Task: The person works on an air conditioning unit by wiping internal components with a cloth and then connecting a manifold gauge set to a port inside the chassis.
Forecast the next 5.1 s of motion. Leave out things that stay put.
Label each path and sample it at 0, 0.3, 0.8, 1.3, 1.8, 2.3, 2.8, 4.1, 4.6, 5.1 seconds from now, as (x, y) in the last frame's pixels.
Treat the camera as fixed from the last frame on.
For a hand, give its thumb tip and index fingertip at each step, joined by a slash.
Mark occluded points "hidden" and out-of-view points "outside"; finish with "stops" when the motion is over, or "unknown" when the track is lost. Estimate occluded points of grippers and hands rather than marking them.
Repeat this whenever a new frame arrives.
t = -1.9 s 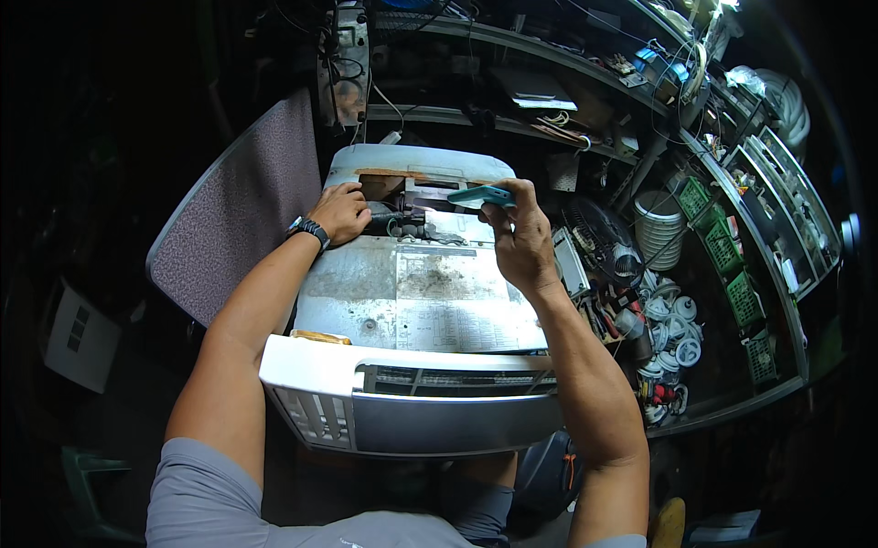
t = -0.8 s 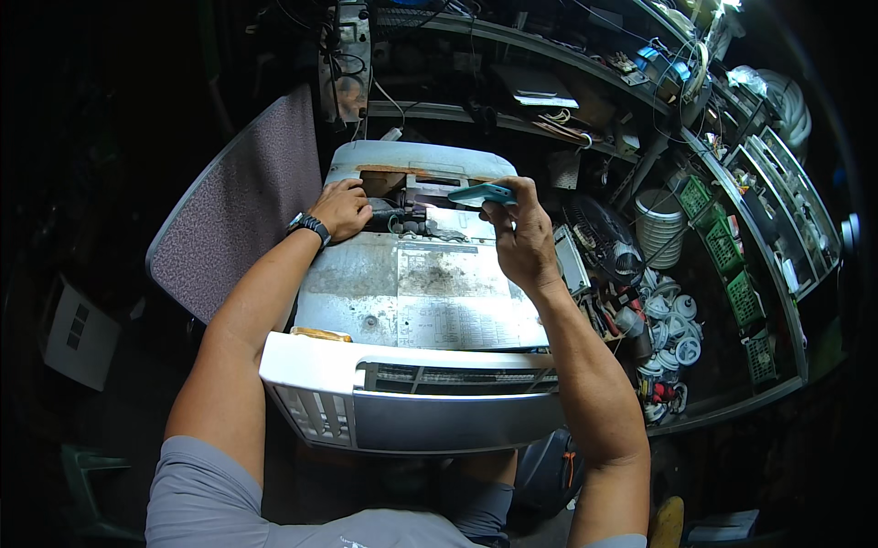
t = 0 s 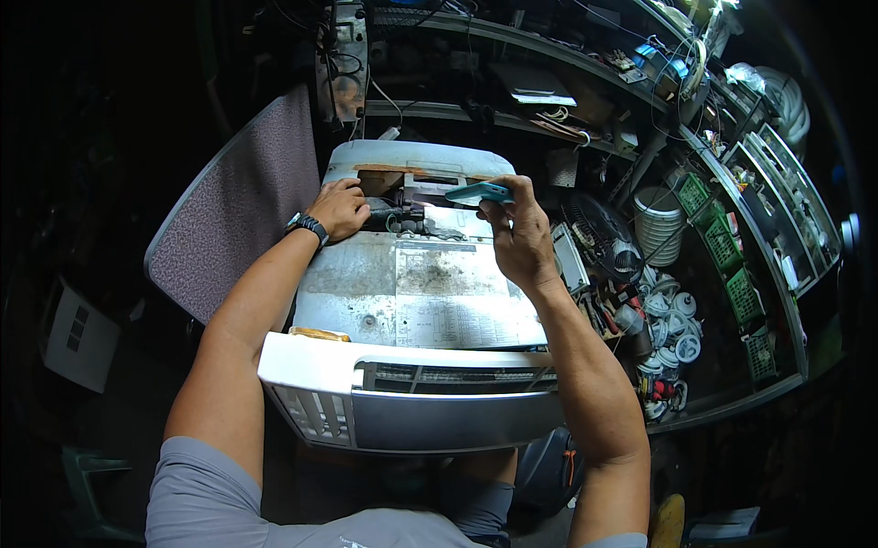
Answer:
teal mobile phone with flashlight: (477, 193) (477, 193) (478, 194) (476, 197) (491, 187) (502, 186) (508, 172) (473, 192) stops
right hand: (491, 205)/(494, 182) (490, 204)/(493, 182) (489, 205)/(493, 183) (486, 207)/(491, 184) (499, 197)/(509, 179) (512, 196)/(523, 179) (522, 180)/(527, 162) (486, 203)/(493, 178) (482, 206)/(498, 166) (478, 208)/(485, 177)

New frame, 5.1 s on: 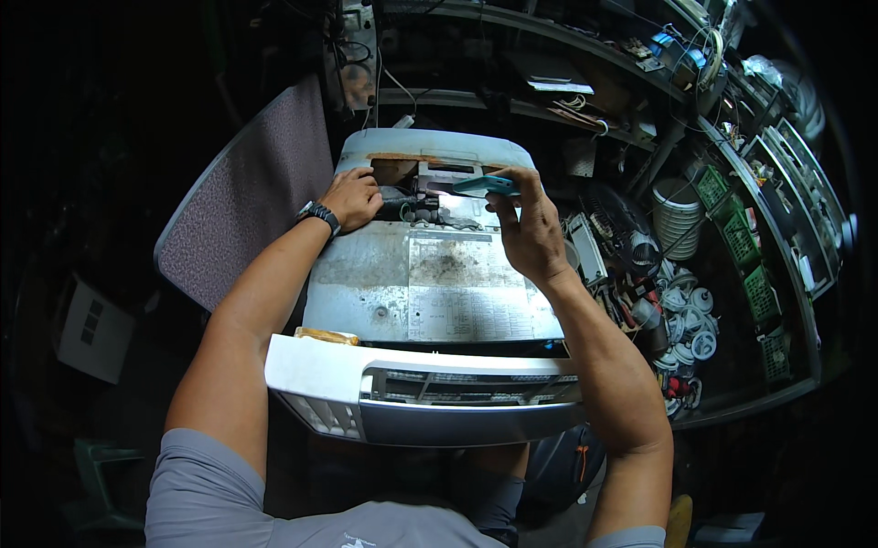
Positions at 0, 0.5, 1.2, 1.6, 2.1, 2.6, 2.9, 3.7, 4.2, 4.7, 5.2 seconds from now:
left hand: (378, 197)/(375, 197) (378, 198)/(375, 198) (390, 206)/(377, 199) (390, 206)/(376, 201) (389, 206)/(376, 200) (324, 184)/(337, 189) (342, 186)/(345, 181) (359, 194)/(364, 191) (357, 195)/(364, 194) stops
right hand: (494, 197)/(500, 165) (494, 199)/(498, 172) (493, 199)/(500, 175) (494, 198)/(499, 174) (493, 200)/(500, 175) (499, 204)/(503, 178) (502, 205)/(506, 180) (503, 204)/(507, 180) (510, 205)/(515, 180) stops

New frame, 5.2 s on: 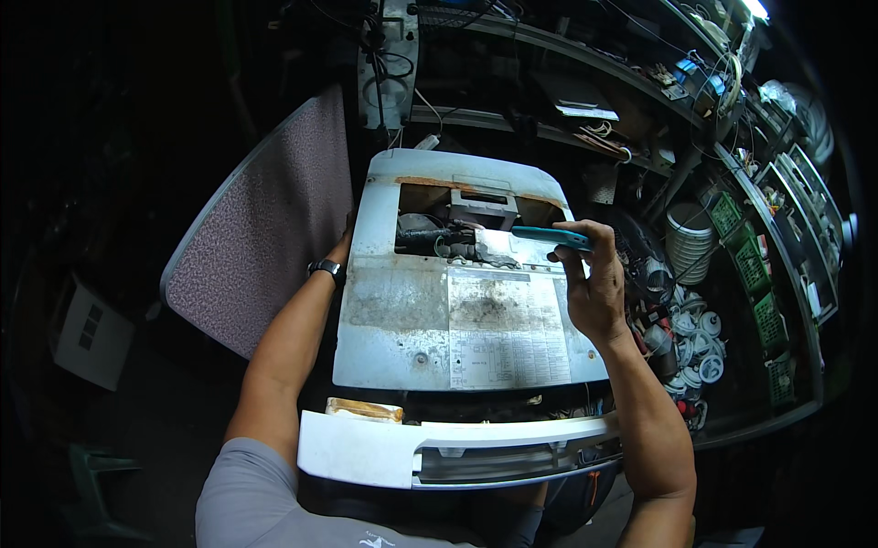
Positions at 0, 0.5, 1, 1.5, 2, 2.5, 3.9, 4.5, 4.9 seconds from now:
teal mobile phone with flashlight: (551, 236) (551, 237) (546, 236) (540, 233) (528, 232) (544, 222) (596, 430) (601, 397) (600, 370)
left hand: (375, 222)/(381, 222) (375, 222)/(382, 223) (376, 221)/(383, 223) (381, 214)/(388, 217) (363, 209)/(375, 215) (322, 229)/(327, 221) (265, 415)/(266, 412) (261, 468)/(260, 468) (270, 484)/(262, 482)
right hand: (560, 249)/(571, 225) (559, 251)/(570, 227) (555, 251)/(564, 226) (547, 247)/(554, 220) (533, 244)/(540, 218) (547, 221)/(554, 200) (594, 440)/(596, 437) (595, 401)/(601, 397) (590, 371)/(600, 371)

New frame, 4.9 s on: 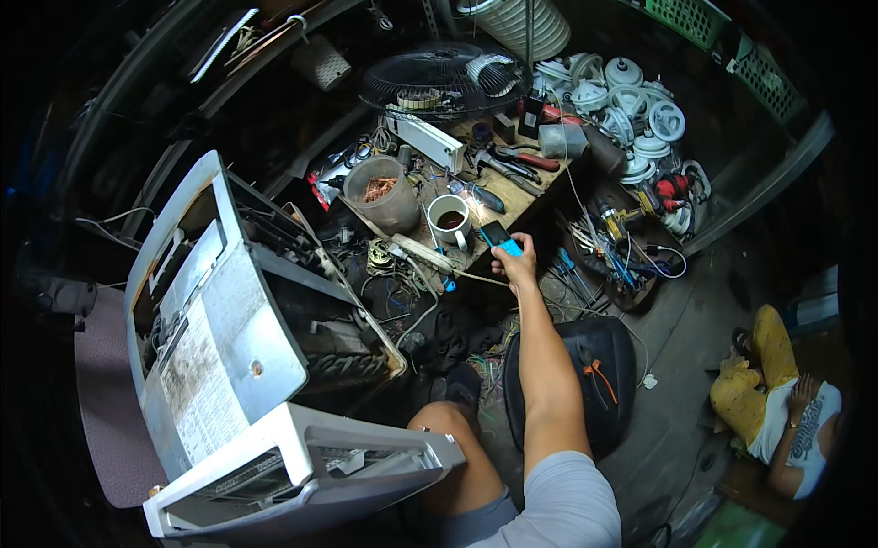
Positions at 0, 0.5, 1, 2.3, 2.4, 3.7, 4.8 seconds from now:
teal mobile phone with flashlight: (501, 241) (491, 230) stops
orange-handled pliers: (598, 378) (598, 378) (598, 378) (645, 287) (654, 288) hidden hidden
black plastic case with hinged lid: (573, 384) (573, 384) (573, 384) (573, 384) (573, 384) (589, 319) (585, 315)
left hand: outside (300, 530)/(299, 532) (291, 507)/(290, 509) (301, 515)/(301, 518) (302, 513)/(301, 516) (573, 418)/(583, 386) (555, 395)/(567, 367)
right hand: (493, 248)/(510, 236) (482, 238)/(499, 226) (481, 228)/(511, 224) (643, 268)/(649, 279) (655, 267)/(665, 276) (652, 326)/(636, 329) (593, 389)/(585, 398)

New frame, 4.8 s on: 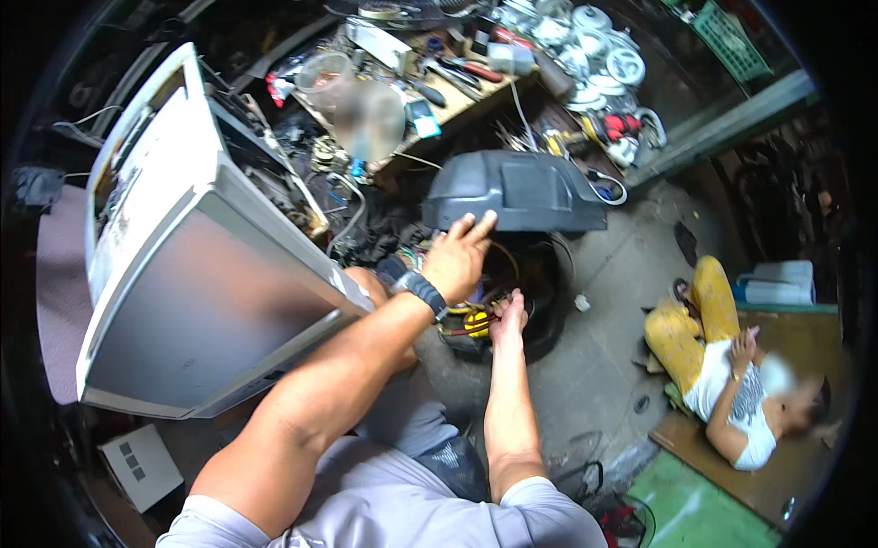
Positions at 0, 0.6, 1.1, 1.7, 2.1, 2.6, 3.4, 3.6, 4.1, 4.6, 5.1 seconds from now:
black plastic case with hinged lid: (513, 212) (517, 226) (519, 259) (536, 240) (524, 240) (512, 240) (510, 238) (508, 232) (516, 237) (530, 240) (530, 240)
manifold gauge set with red and yellow hoses: (487, 312) (495, 328) (472, 322) (478, 295) (465, 305) (452, 301) (460, 302) (464, 303) (478, 296) (502, 333) (481, 314)
dark grey hair dryer: hidden hidden (509, 338) (493, 316) (504, 313) (717, 337) (586, 136) (621, 107) (631, 112) stops
left hand: (471, 266)/(485, 242) (481, 292)/(492, 268) (500, 299)/(501, 312) (493, 253)/(500, 250) (469, 270)/(473, 247) (460, 308)/(470, 283) (465, 316)/(465, 286) (462, 318)/(465, 287) (477, 318)/(481, 283) (482, 330)/(500, 284) (480, 293)/(493, 272)
right hand: (518, 288)/(510, 296) (521, 313)/(514, 322) (449, 317)/(463, 310) (478, 338)/(504, 341) (491, 337)/(499, 337) (695, 398)/(693, 351) (590, 153)/(611, 146) (625, 108)/(644, 120) (622, 299)/(623, 297) (509, 302)/(494, 299) (506, 289)/(528, 273)

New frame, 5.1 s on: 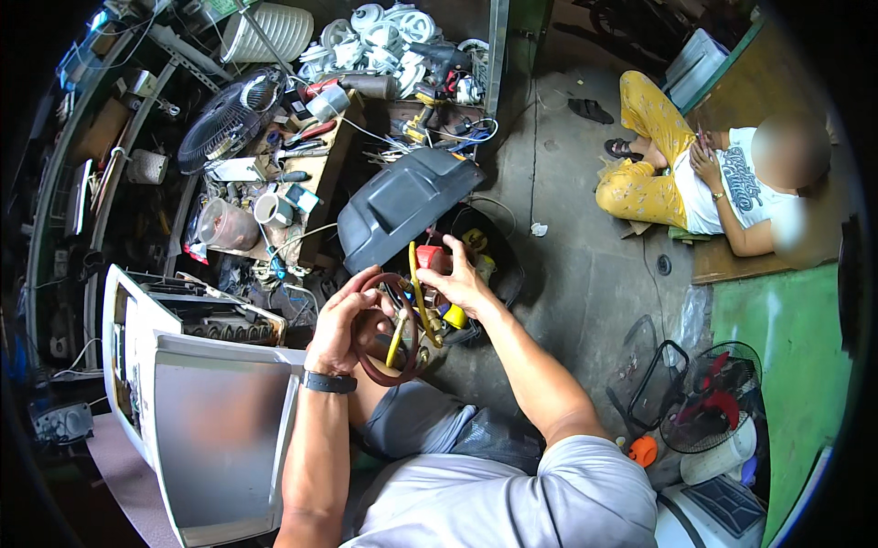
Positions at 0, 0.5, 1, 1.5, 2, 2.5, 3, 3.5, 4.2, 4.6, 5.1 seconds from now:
black plastic case with hinged lid: (414, 219) (414, 219) (414, 219) (414, 219) (414, 219) (414, 219) (414, 219) (396, 239) (399, 286) (230, 465) (230, 465)
manifold gauge set with red and yellow hoses: (409, 304) (417, 305) (432, 330) (410, 329) (392, 314) (388, 297) (394, 312) (458, 346) (281, 403) (364, 459) (217, 436)
left hand: (369, 292)/(380, 270) (406, 310)/(415, 293) (430, 341)/(436, 329) (376, 341)/(386, 317) (331, 318)/(350, 306) (326, 312)/(347, 290) (370, 334)/(384, 307) (471, 358)/(485, 334) (318, 480)/(322, 393) (384, 512)/(386, 440) (260, 506)/(245, 421)
right hand: (420, 271)/(440, 246) (435, 285)/(431, 259) (434, 276)/(448, 264) (438, 257)/(437, 266) (470, 259)/(482, 257) (406, 355)/(407, 348) (430, 318)/(435, 309) (446, 211)/(469, 204) (490, 279)/(496, 282) (396, 292)/(371, 312) (406, 367)/(409, 374)

